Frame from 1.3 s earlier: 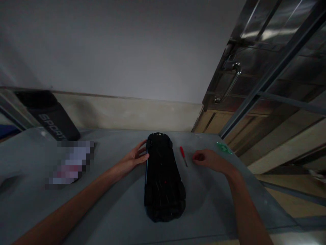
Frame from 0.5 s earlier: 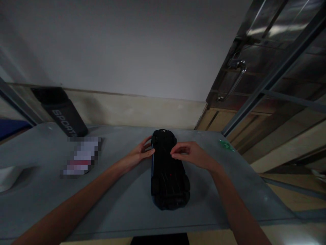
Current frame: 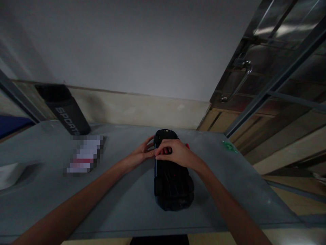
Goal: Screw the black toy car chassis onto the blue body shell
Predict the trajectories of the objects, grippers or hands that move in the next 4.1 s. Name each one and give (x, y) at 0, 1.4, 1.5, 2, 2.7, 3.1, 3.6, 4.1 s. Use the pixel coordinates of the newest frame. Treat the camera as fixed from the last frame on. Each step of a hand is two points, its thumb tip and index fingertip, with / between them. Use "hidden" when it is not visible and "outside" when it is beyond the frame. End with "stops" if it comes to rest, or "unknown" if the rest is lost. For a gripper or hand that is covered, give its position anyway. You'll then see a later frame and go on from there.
small red-handled screwdriver: (187, 146) (187, 146) (187, 146) (190, 151) (197, 138) (190, 143) stops
right hand: (155, 158)/(156, 158) (155, 157)/(156, 157) (155, 157)/(155, 156) (185, 142)/(185, 141) (200, 133)/(201, 129) (191, 140)/(191, 136) (189, 142)/(187, 139) (186, 142)/(187, 139)

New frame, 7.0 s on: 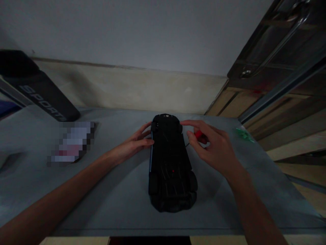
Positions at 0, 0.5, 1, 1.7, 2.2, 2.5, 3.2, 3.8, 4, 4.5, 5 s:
small red-handled screwdriver: (196, 137) (199, 137) (193, 135) (157, 133) (154, 134) (153, 134) (150, 135) hidden hidden hidden hidden
left hand: (155, 141)/(156, 121) (155, 141)/(156, 121) (156, 142)/(157, 121) (155, 140)/(157, 123) (154, 140)/(157, 127) (154, 139)/(158, 126) (155, 141)/(159, 124) (155, 140)/(158, 123) (155, 140)/(158, 124) (154, 140)/(157, 126) (156, 140)/(158, 127)
right hand: (189, 132)/(178, 125) (189, 132)/(179, 127) (189, 129)/(186, 127) (152, 135)/(152, 135) (151, 136)/(144, 134) (146, 132)/(148, 130) (148, 130)/(149, 131) (149, 134)/(148, 129) (149, 127)/(154, 129) (148, 136)/(149, 131) (143, 132)/(146, 130)

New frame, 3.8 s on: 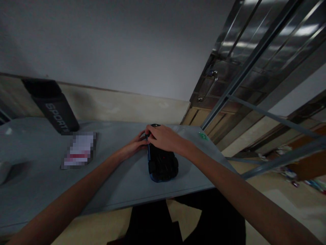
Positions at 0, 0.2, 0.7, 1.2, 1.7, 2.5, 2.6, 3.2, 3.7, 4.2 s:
small red-handled screwdriver: hidden hidden hidden hidden hidden (155, 135) (153, 134) (150, 133) (151, 131) (172, 141)
left hand: (150, 142)/(150, 131) (150, 141)/(150, 131) (150, 141)/(150, 132) (151, 141)/(151, 133) (149, 142)/(149, 137) (150, 142)/(147, 130) (150, 141)/(147, 131) (151, 140)/(149, 134) (150, 140)/(149, 131) (150, 140)/(146, 129)
right hand: (149, 135)/(146, 134) (148, 131)/(150, 134) (148, 136)/(147, 135) (145, 134)/(145, 134) (144, 132)/(145, 134) (149, 133)/(145, 134) (149, 132)/(145, 132) (146, 133)/(142, 131) (148, 129)/(146, 130) (169, 139)/(168, 141)

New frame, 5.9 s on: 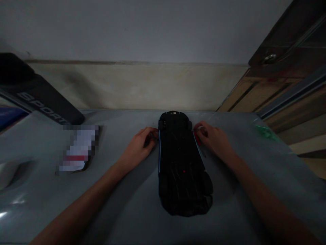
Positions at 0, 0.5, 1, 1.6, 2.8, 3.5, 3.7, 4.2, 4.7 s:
left hand: (154, 140)/(159, 137) (154, 141)/(160, 136) (153, 140)/(159, 137) (153, 140)/(159, 137) (153, 140)/(159, 136) (152, 139)/(158, 132) (150, 137)/(156, 130) (150, 136)/(155, 128) (150, 132)/(155, 128)

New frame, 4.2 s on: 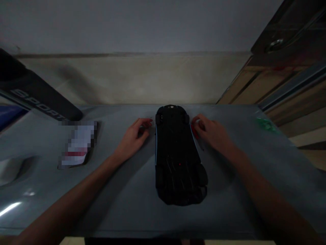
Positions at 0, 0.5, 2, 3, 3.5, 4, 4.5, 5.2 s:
small red-handled screwdriver: (196, 135) (196, 135) (196, 135) (208, 112) (203, 117) stops
left hand: (148, 131)/(153, 123) (148, 127)/(153, 122) (161, 136)/(154, 116) (158, 131)/(156, 119) stops
right hand: (196, 125)/(192, 125) (195, 124)/(192, 125) (191, 127)/(190, 125) (204, 109)/(210, 100) (200, 116)/(200, 108) (197, 118)/(197, 111) (195, 117)/(199, 108) (195, 119)/(193, 108)

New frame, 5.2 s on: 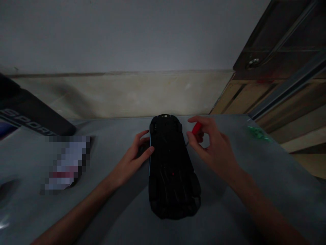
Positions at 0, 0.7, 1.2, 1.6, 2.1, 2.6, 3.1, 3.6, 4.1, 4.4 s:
small red-handled screwdriver: (194, 133) (195, 135) (196, 135) (196, 134) (196, 135) (196, 136) stops
right hand: (188, 133)/(185, 123) (189, 135)/(185, 127) (188, 134)/(183, 127) (189, 133)/(183, 125) (191, 133)/(182, 124) (193, 134)/(181, 125) (193, 136)/(179, 123) (191, 137)/(179, 126) (192, 135)/(181, 129) (195, 136)/(182, 127)

